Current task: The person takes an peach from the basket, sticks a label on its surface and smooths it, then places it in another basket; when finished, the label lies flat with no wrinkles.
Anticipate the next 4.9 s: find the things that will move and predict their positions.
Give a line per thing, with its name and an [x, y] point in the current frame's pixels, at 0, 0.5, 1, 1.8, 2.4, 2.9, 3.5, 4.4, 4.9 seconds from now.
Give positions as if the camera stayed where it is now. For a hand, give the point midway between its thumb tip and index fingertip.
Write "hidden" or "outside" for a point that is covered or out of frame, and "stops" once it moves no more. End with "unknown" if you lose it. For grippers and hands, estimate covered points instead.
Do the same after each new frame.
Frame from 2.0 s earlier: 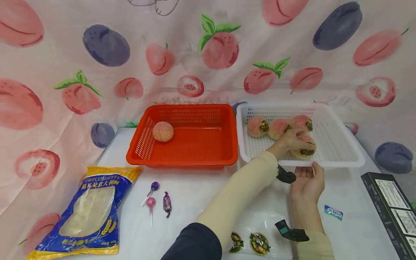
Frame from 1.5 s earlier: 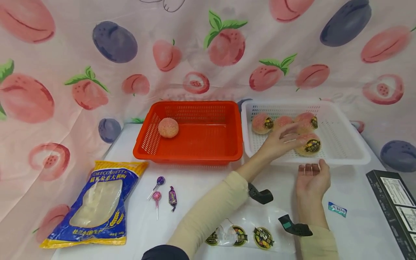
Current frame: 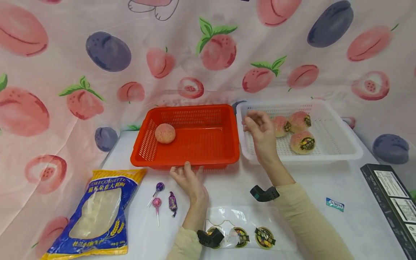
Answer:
pink peach: [165, 134] [165, 134] [165, 134] [165, 134] [165, 133] [165, 133] [168, 122] [235, 155] [244, 181]
left hand: [185, 162] [185, 163] [185, 163] [185, 163] [186, 163] [185, 163] [186, 163] [185, 161] [207, 168]
right hand: [247, 118] [203, 107] [177, 111] [168, 123] [166, 130] [165, 130] [169, 118] [239, 152] [248, 177]

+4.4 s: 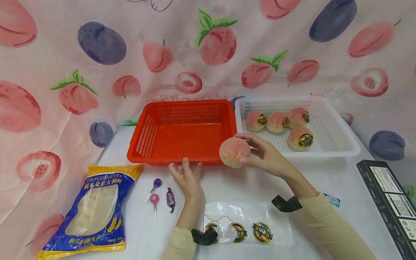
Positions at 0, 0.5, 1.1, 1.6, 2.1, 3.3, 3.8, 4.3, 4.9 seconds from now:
pink peach: [234, 152] [243, 178] [241, 179] [240, 177] stops
round black and gold sticker: [262, 232] [262, 232] [262, 232] [262, 232] [257, 228] [245, 186] [246, 183] [244, 182] [241, 183]
left hand: [183, 158] [205, 165] [223, 202] [222, 201] [222, 198] [237, 191] [238, 184] [239, 172] [240, 173]
right hand: [239, 149] [246, 174] [245, 175] [253, 176] [251, 222] [250, 186] [253, 188] [250, 174] [243, 175]

